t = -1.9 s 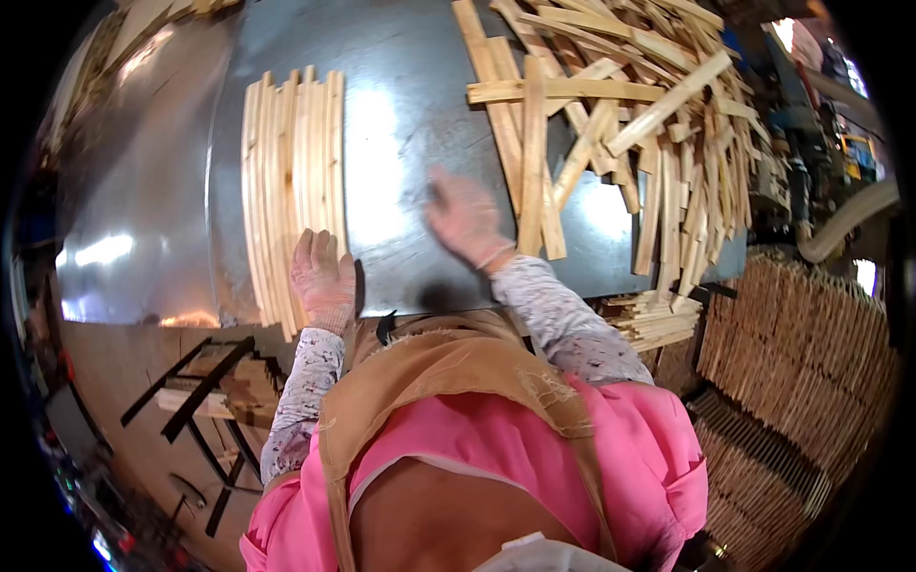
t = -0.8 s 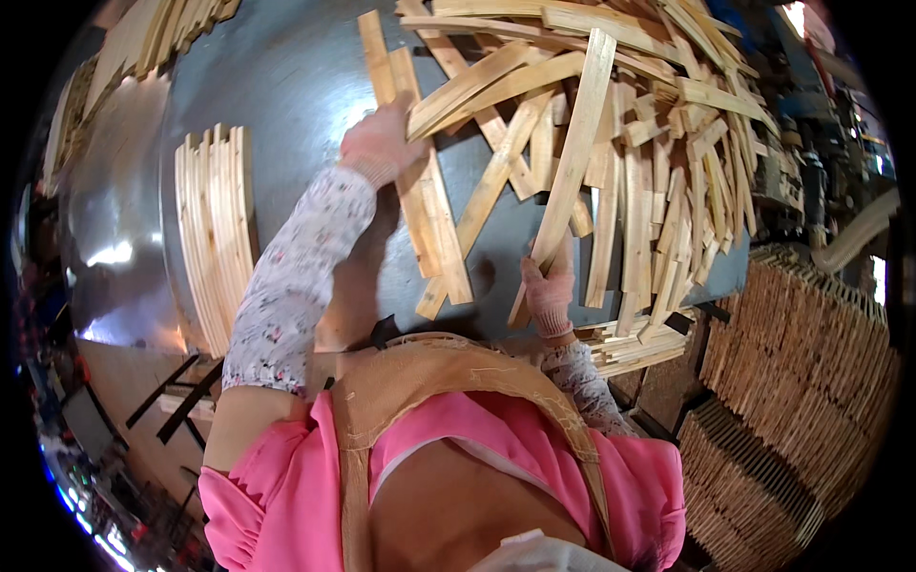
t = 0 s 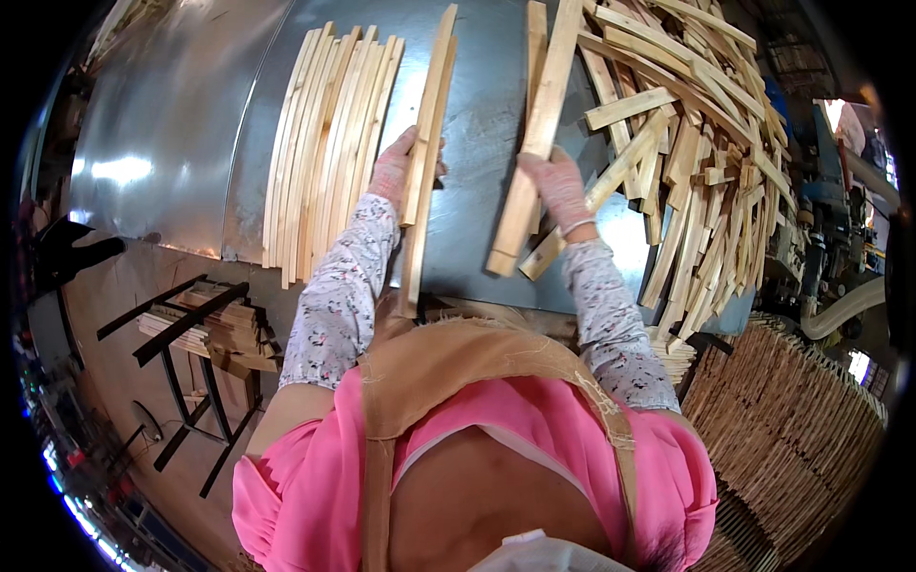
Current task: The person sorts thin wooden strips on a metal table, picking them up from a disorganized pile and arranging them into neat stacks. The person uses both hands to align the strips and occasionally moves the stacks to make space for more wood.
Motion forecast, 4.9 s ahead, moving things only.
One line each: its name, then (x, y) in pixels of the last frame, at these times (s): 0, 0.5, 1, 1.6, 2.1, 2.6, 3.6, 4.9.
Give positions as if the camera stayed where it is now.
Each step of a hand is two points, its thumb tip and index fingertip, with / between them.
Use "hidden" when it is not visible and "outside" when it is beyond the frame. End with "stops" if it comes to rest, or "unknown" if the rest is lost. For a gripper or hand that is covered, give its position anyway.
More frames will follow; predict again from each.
row of aligned wooden strips: (326, 150) (326, 150) (343, 181) (341, 155) stops
pair of wooden strips: (428, 143) (396, 144) (394, 135) (394, 135) (394, 135) hidden hidden hidden
pale wooden strip: (541, 129) (413, 134) (398, 165) (398, 165) hidden hidden hidden hidden
tan wooden strip: (535, 79) (535, 79) (535, 79) (495, 162) (412, 118) hidden hidden hidden
knotted wooden strip: (604, 189) (604, 189) (604, 189) (606, 199) (415, 137) hidden hidden hidden
long pale wooden strip: hidden hidden hidden hidden (558, 19) (530, 16) (492, 53) (414, 103)
tan wooden strip: hidden hidden hidden hidden (660, 62) (660, 62) (544, 37) (454, 127)
left hand: (412, 126)/(434, 137) (396, 205)/(385, 181) (289, 177)/(256, 174) (484, 192)/(477, 185) (400, 237)/(385, 199) (485, 184)/(471, 152) (504, 132)/(497, 110) (426, 200)/(409, 158)
right hand: (524, 154)/(529, 155) (392, 213)/(413, 182) (407, 200)/(434, 160) (599, 201)/(623, 211) (394, 227)/(397, 210) (622, 19)/(617, 9) (555, 97)/(568, 66) (547, 102)/(546, 87)

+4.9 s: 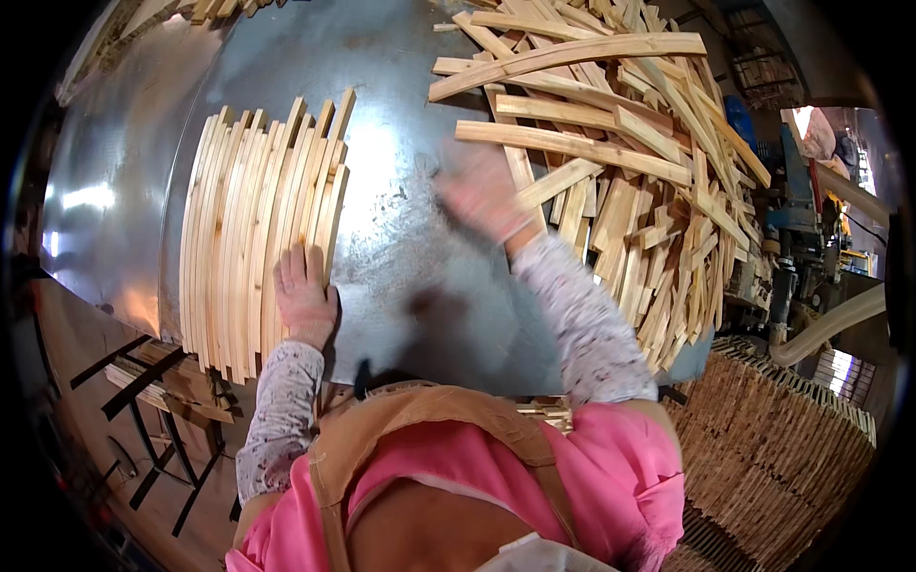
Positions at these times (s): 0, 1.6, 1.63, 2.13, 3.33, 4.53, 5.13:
row of aligned wooden strips: (253, 236) (268, 250) (268, 250) (287, 265) (221, 223) (258, 274) (264, 255)
yellowish wooden strip: hidden (150, 214) (152, 214) (77, 254) stops
small bunch of wooden strips: (580, 143) (442, 169) (443, 189) (360, 256) (380, 189) (349, 267) (370, 240)
left hand: (331, 286)/(312, 245) (166, 269)/(153, 255) (174, 265)/(161, 249) (228, 267)/(221, 242) (128, 214)/(155, 178) (228, 295)/(200, 262) (351, 350)/(337, 316)
right hand: (444, 181)/(446, 162) (431, 197)/(436, 151) (423, 205)/(430, 166) (346, 241)/(383, 217) (381, 179)/(390, 146) (334, 283)/(383, 248) (377, 276)/(408, 229)

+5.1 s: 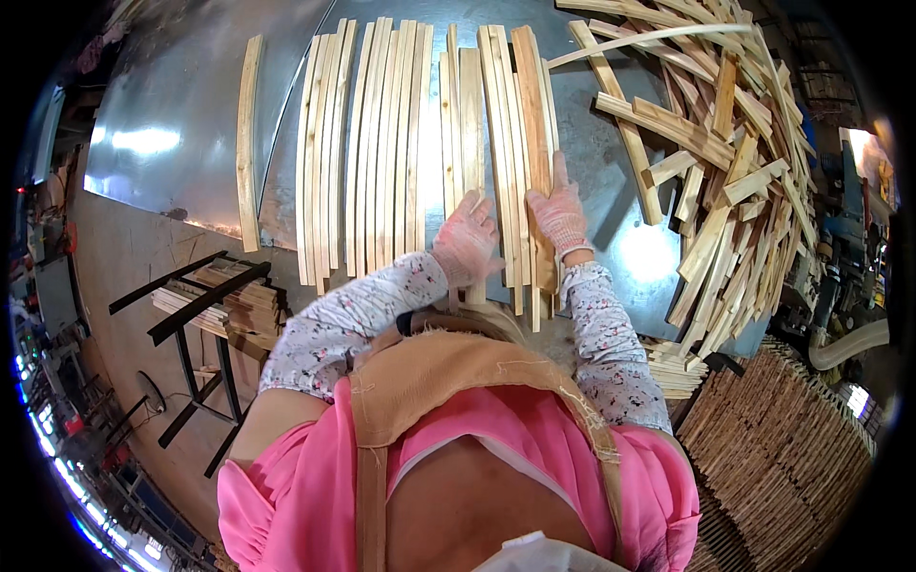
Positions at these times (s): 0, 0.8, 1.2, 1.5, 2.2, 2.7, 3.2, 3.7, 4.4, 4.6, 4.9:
row of aligned wooden strips: (418, 154) (335, 143) (221, 137) (197, 146) (197, 146) (197, 146) (201, 137) (219, 117) stops
yellowish wooden strip: (246, 143) (246, 143) (246, 143) (246, 143) (246, 143) (246, 143) (246, 143) (246, 143) (182, 101) (180, 108) (216, 92)
small bunch of wooden strips: (532, 157) (419, 141) (279, 143) (291, 144) (336, 105) (287, 114) (267, 105) (257, 106) hidden hidden hidden
pale wooden strip with dark marks: hidden hidden hidden hidden (283, 139) (281, 121) (196, 146) (282, 71) (407, 77) (427, 119) (526, 157)
left hand: (500, 263)/(485, 229) (295, 134)/(271, 114) (190, 104)/(179, 99) (210, 151)/(206, 130) (270, 190)/(294, 188) (292, 191)/(288, 183) (183, 200)/(216, 184) (254, 182)/(251, 144) (163, 161)/(152, 157) (165, 171)/(155, 170) (196, 182)/(184, 176)
right hand: (534, 192)/(565, 155) (410, 169)/(455, 141) (260, 130)/(298, 94) (294, 102)/(303, 102) (341, 98)/(338, 102) (284, 117)/(305, 101) (260, 120)/(298, 93) (295, 90)/(290, 98) (394, 137)/(417, 128) (403, 167)/(414, 180) (483, 194)/(503, 202)

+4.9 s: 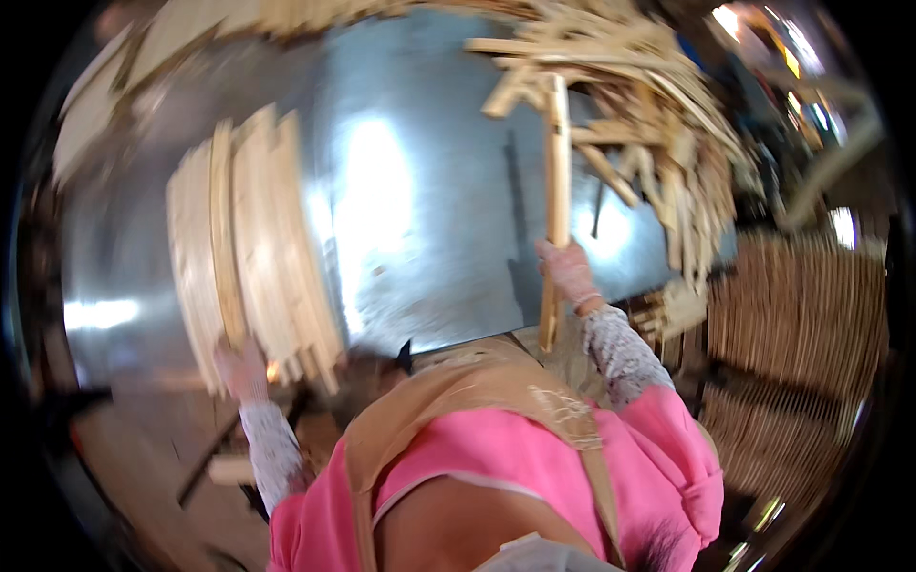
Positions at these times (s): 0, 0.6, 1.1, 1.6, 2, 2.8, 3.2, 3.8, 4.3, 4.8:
yellowish wooden strip: (223, 236) hidden hidden hidden hidden (245, 261) stops
pale wooden strip with dark marks: (557, 207) (702, 324) (689, 282) hidden hidden hidden hidden hidden hidden hidden
pair of tan wooden strips: hidden hidden hidden (628, 137) (633, 143) (505, 201) (438, 201) (318, 251) hidden hidden
flat wooden strip: hidden hidden hidden hidden hidden (613, 171) (611, 169) (485, 176) (323, 232) hidden
left hand: (244, 337)/(222, 336) (509, 242)/(480, 213) (574, 258)/(571, 226) (591, 211)/(577, 185) (600, 165)/(594, 143) (485, 287)/(463, 276) (447, 302)/(416, 301) (415, 264)/(387, 250) (345, 327)/(311, 303) (476, 176)/(467, 142)
right hand: (542, 246)/(550, 246) (696, 317)/(695, 330) (681, 276)/(680, 288) (706, 276)/(707, 271) (643, 203)/(638, 191) (503, 209)/(501, 208) (560, 191)/(553, 175) (475, 121)/(457, 138) (382, 205)/(380, 199) (549, 110)/(545, 116)

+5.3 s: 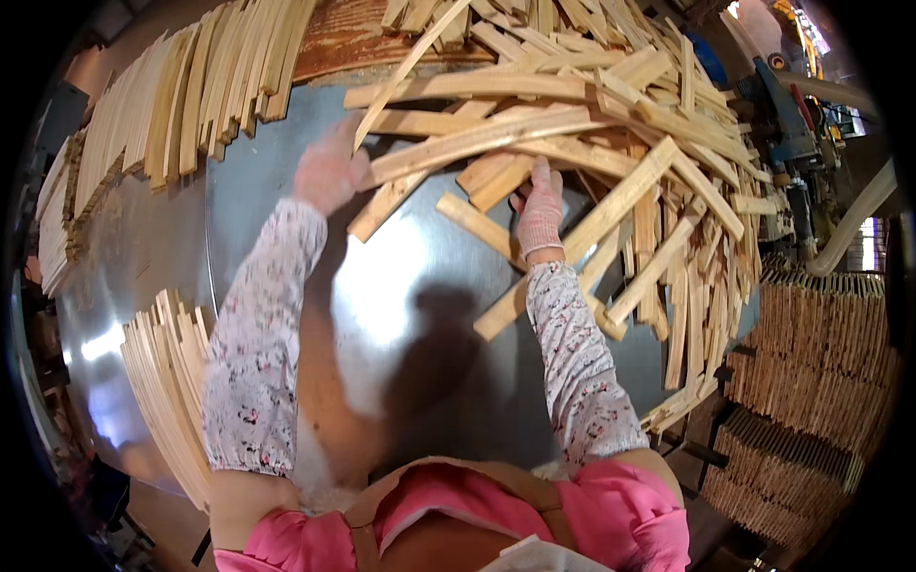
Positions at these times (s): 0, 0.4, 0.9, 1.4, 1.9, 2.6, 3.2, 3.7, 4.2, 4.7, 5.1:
long wooden strip: (405, 64) (474, 75) (334, 403) (217, 447) (276, 427) (300, 418) (272, 417) (215, 445) (268, 370) (312, 333) (289, 358)
tan wooden strip: (415, 174) (458, 138) (406, 320) (287, 370) (300, 357) (338, 344) hidden hidden hidden hidden hidden
bunch of pale wooden strips: (487, 137) (489, 177) (457, 341) (554, 333) (554, 333) (554, 333) (554, 333) (554, 333) (554, 333) hidden hidden
flat wooden strip: hidden hidden (322, 306) (303, 300) (334, 310) (256, 429) (256, 429) hidden hidden hidden hidden
long tan wooden strip: hidden hidden (422, 174) (422, 174) (422, 174) (422, 174) (384, 244) (386, 258) (426, 179) (332, 351) (311, 387)
short wooden strip: hidden hidden hidden hidden hidden hidden hidden hidden (599, 154) (547, 129) (435, 256)
left hand: (366, 149)/(359, 116) (430, 154)/(425, 145) (381, 418)/(387, 394) (308, 467)/(289, 441) (324, 468)/(295, 449) (356, 417)/(358, 408) (330, 428)/(331, 420) (282, 470)/(280, 451) (319, 407)/(304, 379) (364, 369)/(345, 335) (339, 374)/(331, 351)
right hand: (541, 163)/(536, 168) (523, 160)/(519, 160) (461, 334)/(467, 320) (380, 346)/(387, 304) (465, 344)/(468, 315) (386, 295)/(386, 262) (331, 161)/(336, 159) (286, 413)/(291, 404) (435, 240)/(448, 209) (507, 201)/(531, 174) (488, 349)/(504, 312)

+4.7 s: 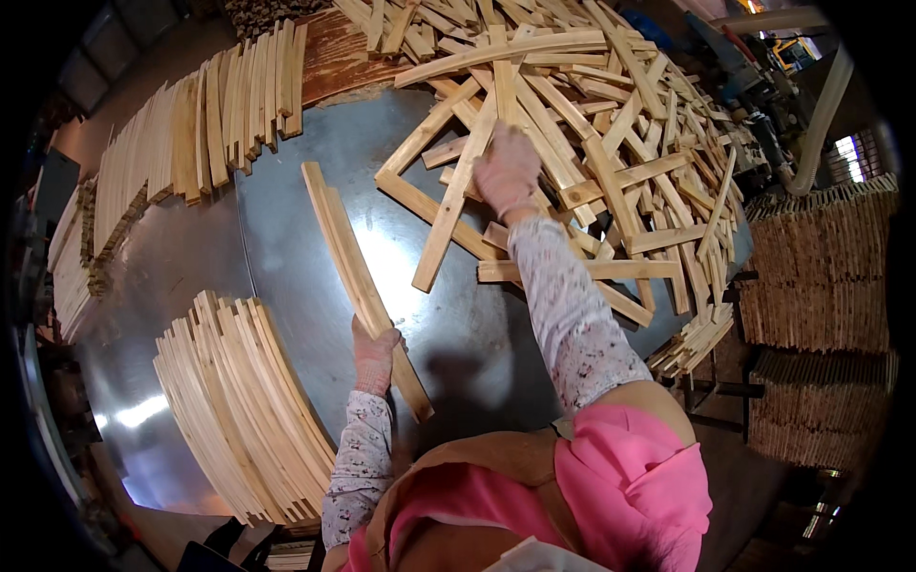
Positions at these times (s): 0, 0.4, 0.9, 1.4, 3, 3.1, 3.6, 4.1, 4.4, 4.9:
long wooden strip: (351, 279) (339, 295) (319, 311) (334, 336) (330, 344) (335, 331) (329, 347) (326, 365) (346, 355) (149, 236)
long tan wooden strip: (369, 293) (354, 325) (342, 357) (355, 358) (362, 361) (369, 351) (360, 358) (344, 387) (340, 372) hidden
short wooden strip: (505, 100) (440, 220) (346, 251) (351, 344) hidden hidden hidden hidden hidden hidden
pale wooden strip: (580, 269) (580, 269) (580, 269) (580, 269) (623, 270) (547, 303) (356, 349) (338, 400) (313, 408) hidden
pale wooden strip: hidden hidden hidden hidden (701, 316) (701, 316) (697, 304) (501, 345) (331, 394) hidden
left hand: (396, 329)/(374, 305) (374, 336)/(363, 319) (360, 353)/(339, 341) (378, 412)/(326, 399) (372, 406)/(326, 394) (370, 398)/(324, 383) (384, 416)/(328, 403) (344, 419)/(370, 390) (364, 420)/(382, 405) (169, 268)/(143, 262)
right hand: (488, 157)/(500, 132) (502, 287)/(507, 249) (379, 320)/(392, 275) (444, 385)/(433, 367) (552, 281)/(554, 257) (474, 313)/(468, 304) (606, 295)/(622, 287) (487, 346)/(479, 333) (400, 393)/(389, 377) (411, 304)/(421, 274)

